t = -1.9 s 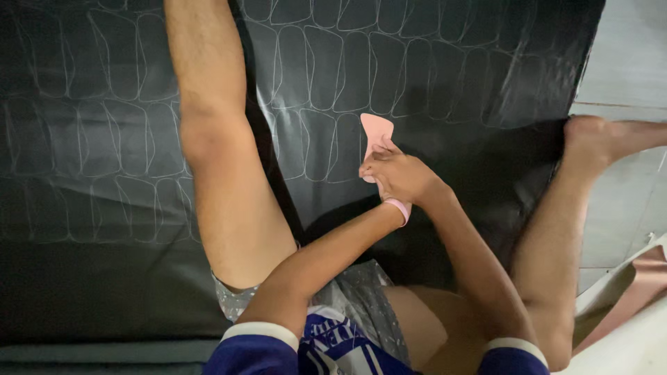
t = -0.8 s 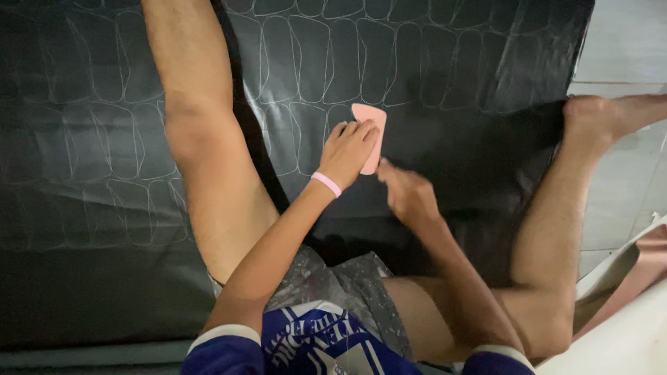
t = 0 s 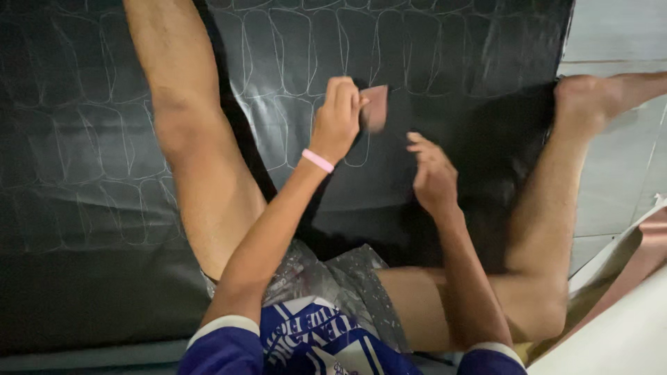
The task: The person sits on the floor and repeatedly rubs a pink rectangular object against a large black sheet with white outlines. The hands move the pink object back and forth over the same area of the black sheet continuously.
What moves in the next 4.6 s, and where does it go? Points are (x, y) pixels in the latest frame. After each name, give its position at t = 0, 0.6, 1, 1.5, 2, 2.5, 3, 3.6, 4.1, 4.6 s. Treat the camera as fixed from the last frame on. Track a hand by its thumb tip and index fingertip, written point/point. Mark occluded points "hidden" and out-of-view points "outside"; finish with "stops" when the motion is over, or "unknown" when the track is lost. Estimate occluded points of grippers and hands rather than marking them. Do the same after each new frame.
pink pattern template: (374, 108) (378, 136) (379, 129) (377, 131) (381, 126) (384, 127) (383, 120) (382, 127) (338, 111) (401, 133)
thin marking pen: hidden hidden hidden hidden hidden hidden hidden (375, 164) (423, 136) hidden
left hand: (365, 105)/(360, 102) (362, 153)/(366, 127) (364, 150)/(368, 123) (365, 157)/(367, 125) (384, 164)/(396, 143) (386, 169)/(393, 151) (389, 147)/(390, 131) (366, 149)/(382, 127) (348, 126)/(345, 103) (387, 161)/(402, 159)
right hand: (424, 153)/(414, 148) (380, 172)/(394, 136) (378, 169)/(393, 132) (379, 170)/(392, 134) (388, 158)/(377, 153) (385, 161)/(379, 158) (420, 131)/(407, 124) (389, 177)/(377, 172) (440, 146)/(432, 141) (427, 155)/(433, 138)

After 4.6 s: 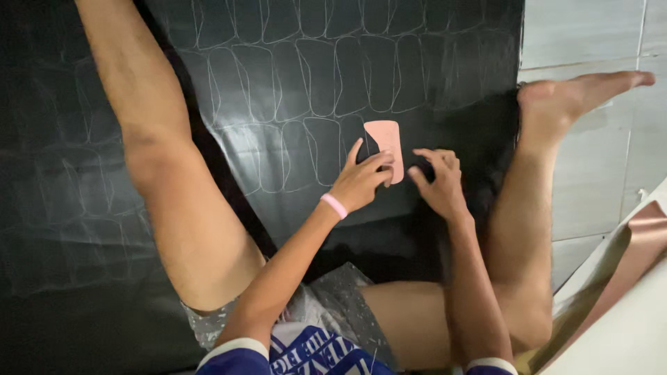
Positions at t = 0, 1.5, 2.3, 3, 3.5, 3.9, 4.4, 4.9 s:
pink pattern template: (387, 148) (384, 142) (388, 138) (386, 129) (387, 125) (387, 136) (390, 137) (399, 106)
thin marking pen: hidden hidden hidden (381, 107) (408, 115) (397, 176) hidden hidden
left hand: (375, 177)/(390, 174) (375, 163)/(375, 143) (393, 163)/(402, 154) (403, 154)/(401, 135) (404, 148)/(402, 138) (382, 147)/(390, 125) (384, 156)/(393, 126) (397, 124)/(388, 117)
right hand: (414, 168)/(419, 151) (390, 173)/(404, 141) (391, 137)/(388, 124) (402, 117)/(392, 114) (428, 125)/(415, 118) (412, 188)/(402, 174) (419, 157)/(407, 155) (464, 156)/(459, 154)

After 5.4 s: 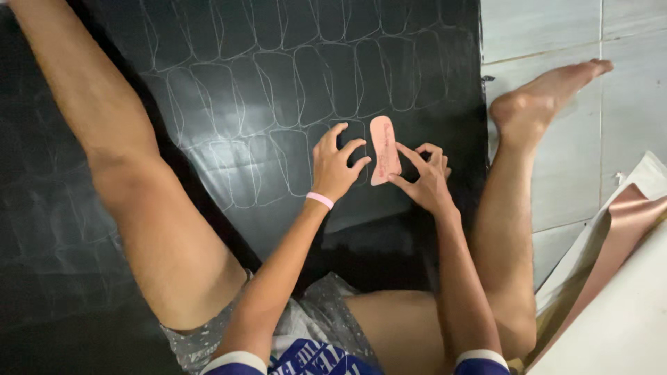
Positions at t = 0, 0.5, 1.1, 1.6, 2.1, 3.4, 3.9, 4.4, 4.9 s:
pink pattern template: (385, 150) (381, 147) (379, 148) (387, 142) (395, 141) (391, 141) (388, 138) stops
thin marking pen: hidden hidden hidden hidden hidden (387, 179) (403, 166) (403, 166) hidden
left hand: (368, 162)/(362, 145) (368, 168)/(367, 140) (370, 170)/(367, 141) (387, 178)/(399, 169) (394, 180)/(406, 169) (381, 161)/(389, 153) (378, 163)/(400, 146) (375, 162)/(397, 146) (371, 143)/(370, 139)
right hand: (390, 181)/(399, 149) (386, 177)/(396, 146) (384, 178)/(393, 147) (408, 160)/(398, 151) (395, 180)/(389, 177) (407, 191)/(394, 184) (420, 177)/(409, 174) (422, 173)/(411, 168) (474, 156)/(466, 153)

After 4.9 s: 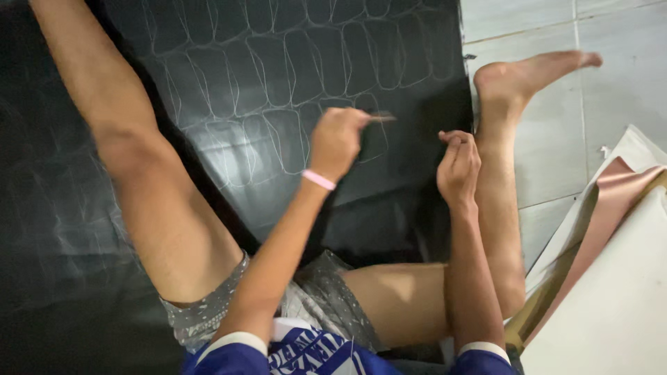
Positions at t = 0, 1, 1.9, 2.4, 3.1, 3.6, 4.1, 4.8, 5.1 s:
pink pattern template: (375, 118) (392, 125) (384, 114) (361, 128) (343, 127) (342, 125) (345, 118) (360, 117) (357, 119)
left hand: (360, 126)/(358, 121) (147, 33)/(155, 36) (188, 272)/(168, 259) (209, 180)/(202, 180) (321, 140)/(330, 125) (321, 138)/(331, 124) (357, 142)/(355, 119) (366, 154)/(375, 136) (355, 144)/(369, 112)
right hand: (458, 136)/(451, 134) (387, 158)/(405, 131) (383, 147)/(397, 123) (363, 163)/(374, 119) (349, 165)/(358, 120) (348, 166)/(357, 119) (393, 106)/(397, 92) (357, 134)/(351, 124) (352, 97)/(342, 81)

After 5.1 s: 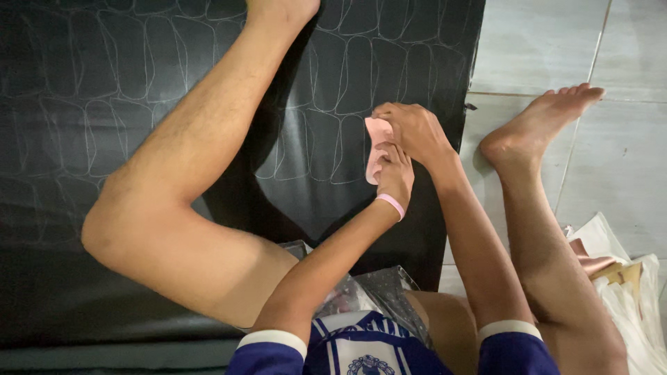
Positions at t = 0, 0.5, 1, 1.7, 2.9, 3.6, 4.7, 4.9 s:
pink pattern template: (377, 148) (370, 141) (371, 131) (370, 145) (391, 154) stops
thin marking pen: (374, 116) (373, 117) (395, 133) (380, 176) hidden hidden hidden (401, 130)
left hand: (371, 170)/(389, 144) (383, 163)/(384, 147) (382, 153)/(379, 140) (362, 167)/(375, 138) (376, 169)/(380, 147) (376, 169)/(380, 147) (389, 182)/(403, 169) (384, 177)/(402, 159)
right hand: (383, 132)/(378, 116) (391, 127)/(379, 119) (410, 153)/(399, 136) (393, 179)/(384, 175) (389, 188)/(403, 154) (388, 186)/(402, 153) (400, 180)/(397, 178) (415, 134)/(408, 131)

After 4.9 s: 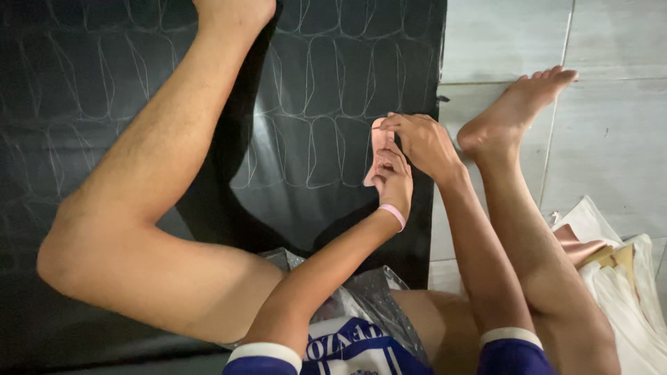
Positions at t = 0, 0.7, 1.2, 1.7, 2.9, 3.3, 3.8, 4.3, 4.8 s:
pink pattern template: (380, 149) (376, 148) (377, 146) (357, 142) (381, 147) (380, 142) (378, 142) stops
thin marking pen: (381, 127) (369, 188) (402, 163) hidden hidden hidden hidden hidden hidden
left hand: (370, 175)/(388, 156) (363, 172)/(371, 160) (365, 172)/(377, 160) (362, 158)/(343, 138) (349, 155)/(347, 140) (360, 158)/(366, 142) (358, 157)/(367, 142) (355, 154)/(364, 140) (369, 160)/(372, 137)
right hand: (395, 131)/(389, 127) (386, 201)/(375, 192) (419, 177)/(408, 171) (436, 154)/(436, 156) (386, 184)/(395, 153) (382, 179)/(396, 148) (379, 178)/(392, 146) (375, 176)/(388, 144) (380, 175)/(395, 145)

